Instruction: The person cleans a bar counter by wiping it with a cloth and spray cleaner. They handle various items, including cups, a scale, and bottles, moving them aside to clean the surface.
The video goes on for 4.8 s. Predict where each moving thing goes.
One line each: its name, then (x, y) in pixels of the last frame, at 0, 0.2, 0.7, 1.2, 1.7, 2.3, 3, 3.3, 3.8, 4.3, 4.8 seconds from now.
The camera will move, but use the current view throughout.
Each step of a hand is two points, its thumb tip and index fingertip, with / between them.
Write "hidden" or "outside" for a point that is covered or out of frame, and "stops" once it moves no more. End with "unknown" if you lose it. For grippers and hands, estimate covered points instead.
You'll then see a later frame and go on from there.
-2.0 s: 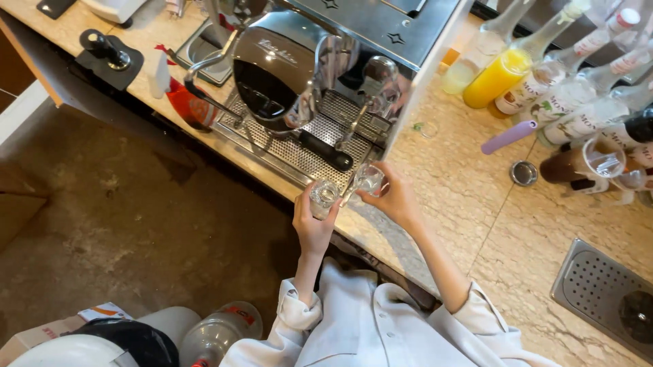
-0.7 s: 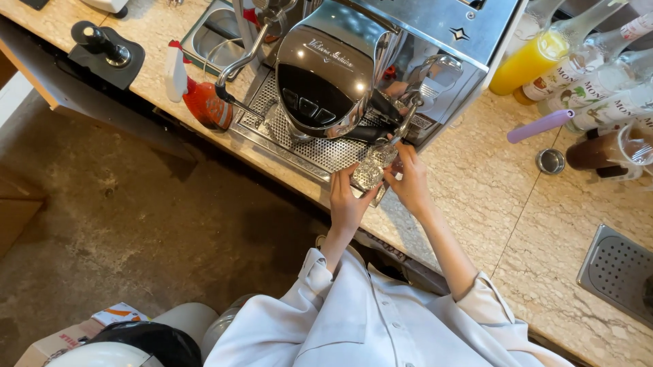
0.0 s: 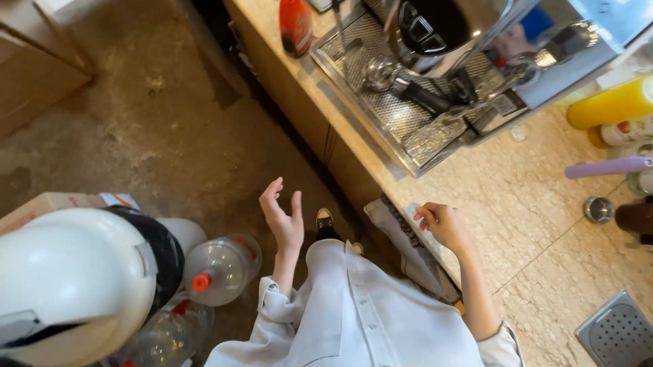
red spray bottle with white trigger: (295, 22) (295, 22) (295, 22) (288, 7) outside outside outside outside hidden hidden hidden
left hand: (297, 192)/(280, 180) (251, 209)/(251, 213) (129, 189)/(139, 186) (102, 69)/(112, 69) outside outside outside unknown
right hand: (418, 208)/(417, 218) (379, 215)/(378, 221) (256, 155)/(255, 152) (282, 8)/outside outside outside (156, 35)/(172, 43) (166, 44)/(182, 56) (194, 164)/(207, 172) (231, 239)/(243, 243) (324, 279)/(332, 279)

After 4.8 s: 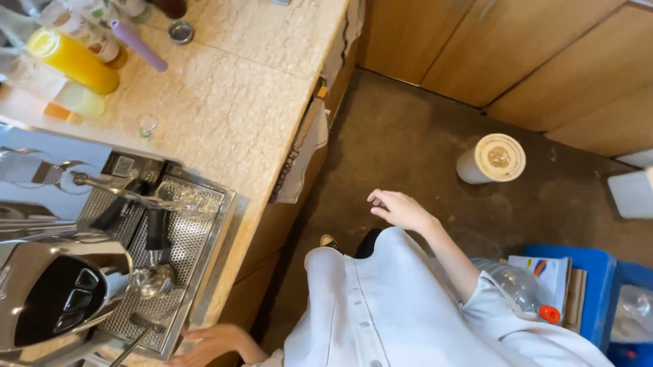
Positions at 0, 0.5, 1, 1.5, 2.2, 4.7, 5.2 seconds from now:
wooden cabinet door with white back and striped towel: (345, 46) (345, 46) (347, 37) (349, 32) (411, 46) (403, 23) (403, 23)
left hand: (185, 347)/(167, 361) (264, 334)/(262, 361) (340, 301)/(328, 313) (321, 235)/(305, 234) (324, 193)/(320, 183) unknown
right hand: (374, 210)/(371, 203) (343, 90)/(341, 92) (322, 86)/(322, 80) (355, 95)/(342, 84) (470, 34)/(471, 34) unknown

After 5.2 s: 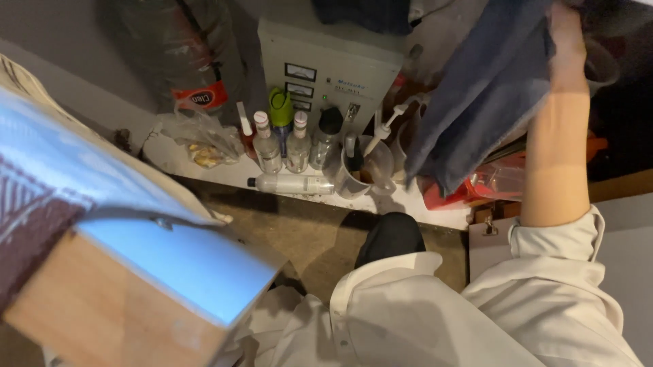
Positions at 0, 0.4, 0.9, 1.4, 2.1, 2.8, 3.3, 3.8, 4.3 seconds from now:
dark gray cloth: (480, 97) (460, 180) (428, 200) (455, 207) (433, 201) hidden hidden hidden hidden
left hand: (14, 301)/(12, 319) (274, 364)/(276, 345) (381, 197)/(396, 204) (394, 213)/(394, 232) (382, 149)/(386, 163) unknown
right hand: (518, 18)/(513, 19) (504, 134)/(485, 143) (522, 135)/(514, 123) (524, 141)/(523, 136) (480, 181)/(490, 201) outside unknown

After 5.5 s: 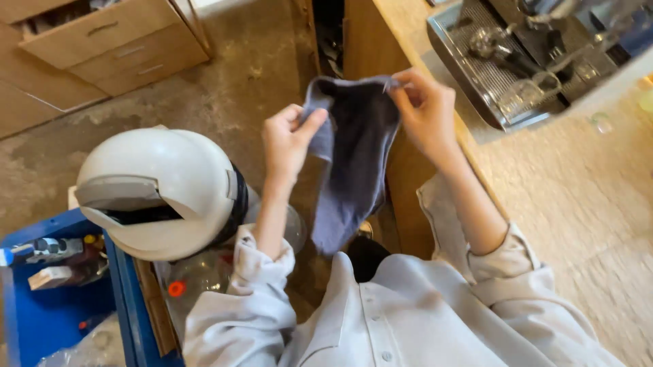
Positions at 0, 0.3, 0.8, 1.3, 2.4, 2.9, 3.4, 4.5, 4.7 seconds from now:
dark gray cloth: (352, 153) (337, 97) outside outside outside (408, 5) (395, 20) (398, 23) (395, 40)
steel knock box with black bar: hidden outside outside outside outside (447, 10) outside outside outside
left hand: (322, 115)/(313, 129) (331, 51)/(333, 59) outside outside outside (443, 32)/(452, 20) outside outside outside
right hand: (391, 94)/(387, 92) (334, 66)/(335, 39) outside outside outside outside (398, 9)/(409, 6) (434, 6)/(438, 11) (437, 21)/(448, 25)

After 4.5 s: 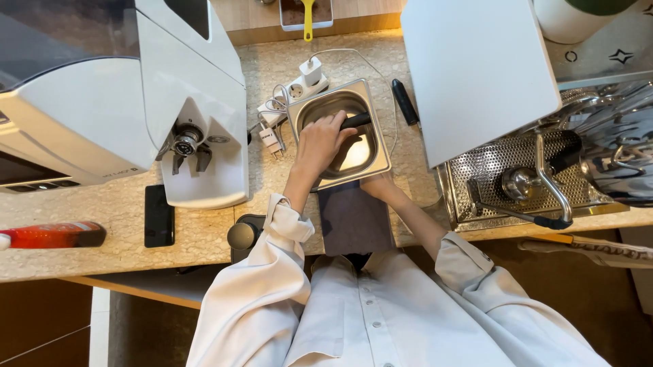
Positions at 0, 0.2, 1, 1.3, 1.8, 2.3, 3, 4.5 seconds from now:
steel knock box with black bar: (340, 135) (336, 134) (344, 149) (343, 150) (350, 140) stops
wooden cabinet door with draped towel: (592, 250) (592, 250) (592, 250) (592, 250) (592, 250) (592, 250) (582, 231) (613, 220)
left hand: (356, 132)/(344, 120) (352, 132)/(340, 120) (360, 148)/(353, 137) (359, 150)/(351, 142) (392, 173)/(378, 183) (520, 325)/(522, 332) (587, 257)/(565, 245) (585, 238)/(578, 230)
right hand: (355, 168)/(355, 163) (353, 160)/(359, 149) (404, 191)/(395, 168) (406, 194)/(396, 178) (417, 259)/(419, 267) outside outside outside

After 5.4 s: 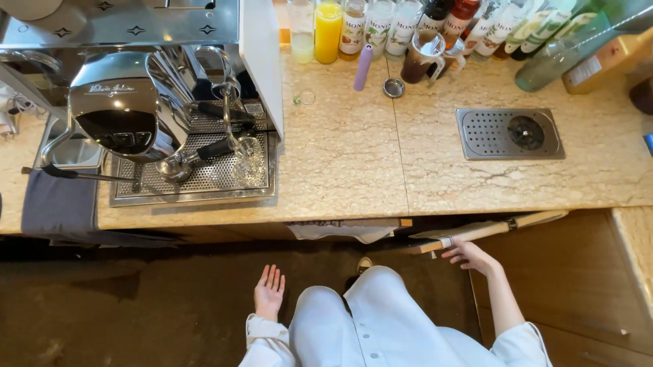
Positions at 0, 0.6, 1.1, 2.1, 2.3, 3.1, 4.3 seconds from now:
small round metal filter basket: (393, 88) (393, 88) (385, 80) outside outside hidden hidden
wooden cabinet door with white back and striped towel: (488, 232) (465, 227) stops
left hand: (266, 273)/(268, 265) (289, 266)/(289, 259) (289, 286)/(287, 278) (185, 295)/(189, 287) (186, 301)/(189, 293) outside outside
right hand: (451, 236)/(443, 248) (407, 106)/(406, 98) (392, 81)/(392, 82) outside outside (144, 142)/(138, 156) outside

